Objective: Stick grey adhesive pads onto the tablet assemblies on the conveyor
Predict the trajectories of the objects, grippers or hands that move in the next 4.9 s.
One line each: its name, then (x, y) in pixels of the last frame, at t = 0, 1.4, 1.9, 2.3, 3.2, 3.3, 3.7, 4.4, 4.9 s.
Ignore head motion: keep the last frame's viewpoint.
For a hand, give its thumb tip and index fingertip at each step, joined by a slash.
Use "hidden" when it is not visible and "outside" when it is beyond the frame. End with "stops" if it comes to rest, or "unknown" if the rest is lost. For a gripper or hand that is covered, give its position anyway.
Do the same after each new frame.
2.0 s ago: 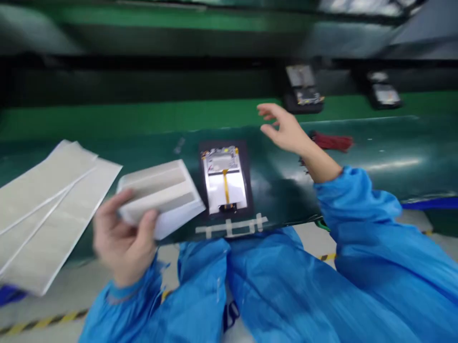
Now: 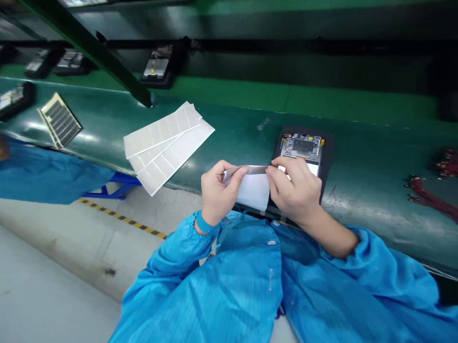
white backing sheet with grey pads: (248, 185) (217, 154) (223, 147) stops
grey adhesive pad: (252, 170) (316, 172) (298, 194) (295, 190) (293, 190) (293, 190) (293, 190) (299, 191) (298, 192)
left hand: (248, 167)/(241, 175) (214, 138)/(200, 129) (257, 198)/(264, 180) (273, 203)/(283, 191) (277, 205)/(289, 190) (277, 204)/(289, 190) (276, 205)/(289, 189) (278, 205)/(293, 190) (278, 210)/(294, 193)
right hand: (275, 173)/(269, 178) (330, 180)/(328, 185) (305, 197)/(306, 199) (302, 194)/(302, 197) (303, 194)/(300, 197) (303, 194)/(299, 195) (301, 193)/(298, 188) (309, 198)/(296, 190) (313, 204)/(294, 193)

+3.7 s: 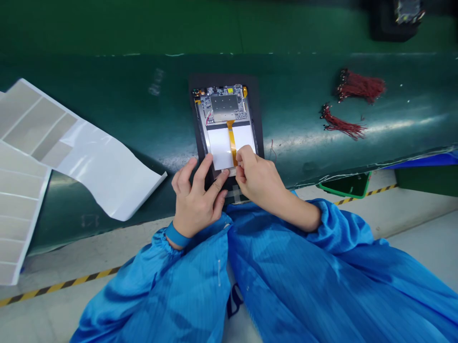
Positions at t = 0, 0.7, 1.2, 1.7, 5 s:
grey adhesive pad: (230, 172) (237, 171) (238, 173) (239, 173) (385, 16)
left hand: (223, 192)/(228, 171) (224, 192)/(231, 170) (227, 196)/(234, 173) (227, 187)/(234, 170) (206, 174)/(192, 162)
right hand: (242, 168)/(237, 164) (251, 170)/(237, 166) (257, 172)/(235, 169) (255, 165)/(235, 167) (360, 116)/(349, 114)

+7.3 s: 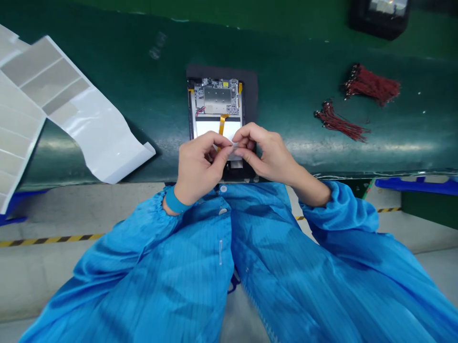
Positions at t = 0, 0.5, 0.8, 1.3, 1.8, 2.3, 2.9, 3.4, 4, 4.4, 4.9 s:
white backing sheet with grey pads: (77, 112) (77, 112) (77, 112) (77, 112) (77, 112) (77, 112) (96, 150) (90, 173) (115, 171) (116, 163) (96, 135)
grey adhesive pad: hidden hidden hidden hidden hidden hidden hidden hidden (66, 140) (60, 135) (194, 130)
small component with thin red wires: (234, 146) (227, 163) (225, 166) (225, 167) hidden hidden hidden hidden hidden hidden hidden
left hand: (230, 148)/(230, 149) (205, 174)/(209, 165) (212, 185)/(220, 179) (216, 183)/(229, 174) (225, 178)/(233, 175) (143, 176)/(96, 142) (10, 181)/(62, 155) (61, 173)/outside (48, 144)/(77, 141) (43, 142)/(69, 136) unknown
right hand: (236, 149)/(236, 148) (233, 166)/(235, 171) (232, 167)/(235, 172) (230, 167)/(233, 170) (240, 164)/(239, 166) (267, 112)/(264, 114) (140, 171)/(112, 173) (58, 153)/(82, 151) (56, 145)/(86, 151) (61, 139)/(85, 143) (201, 132)/(211, 140)

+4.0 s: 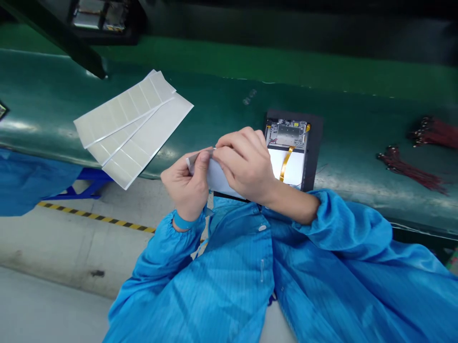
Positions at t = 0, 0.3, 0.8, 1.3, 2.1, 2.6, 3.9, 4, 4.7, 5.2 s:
white backing sheet with grey pads: (217, 173) (218, 169) (204, 149) (192, 130) stops
grey adhesive pad: (213, 151) (213, 146) (293, 155) (282, 182) stops
right hand: (215, 153)/(216, 158) (219, 150)/(216, 153) (299, 157)/(301, 164) (285, 187)/(288, 191) (284, 186)/(286, 190) (285, 187)/(287, 190) (285, 187)/(287, 189) (284, 187)/(286, 189) (286, 185)/(287, 186) (295, 186)/(290, 182)

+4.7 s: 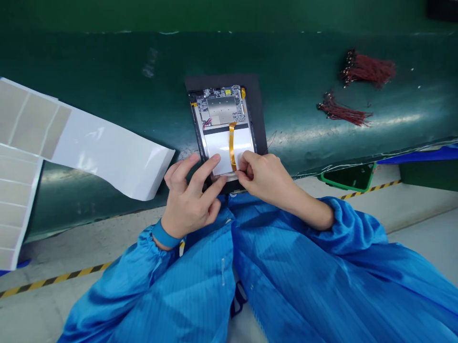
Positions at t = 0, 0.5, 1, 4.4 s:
grey adhesive pad: (229, 177) (231, 176) (231, 177) outside
left hand: (217, 190)/(228, 179) (224, 191)/(237, 172) (216, 191)/(229, 174) (147, 92)/(144, 96)
right hand: (242, 172)/(243, 172) (251, 170)/(244, 167) (253, 179)/(234, 175) (202, 22)/(205, 42)

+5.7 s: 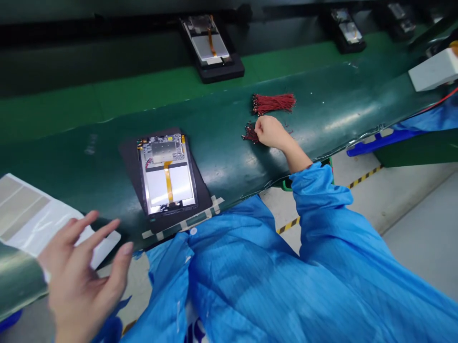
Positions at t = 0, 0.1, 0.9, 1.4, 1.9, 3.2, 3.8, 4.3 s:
small component with thin red wires: hidden hidden hidden (252, 122) (239, 123) (180, 208) stops
left hand: (141, 246)/(126, 218) (146, 244)/(138, 218) (146, 235)/(145, 225) (148, 233)/(148, 224) (148, 233)/(149, 226) (168, 232)/(168, 224) (172, 227)/(182, 214) (168, 225)/(183, 212)
right hand: (259, 131)/(254, 133) (260, 130)/(254, 132) (253, 128)/(251, 133) (252, 119)/(252, 121) (241, 114)/(240, 117) (183, 209)/(188, 211) (186, 209)/(189, 210) (188, 208)/(190, 209)

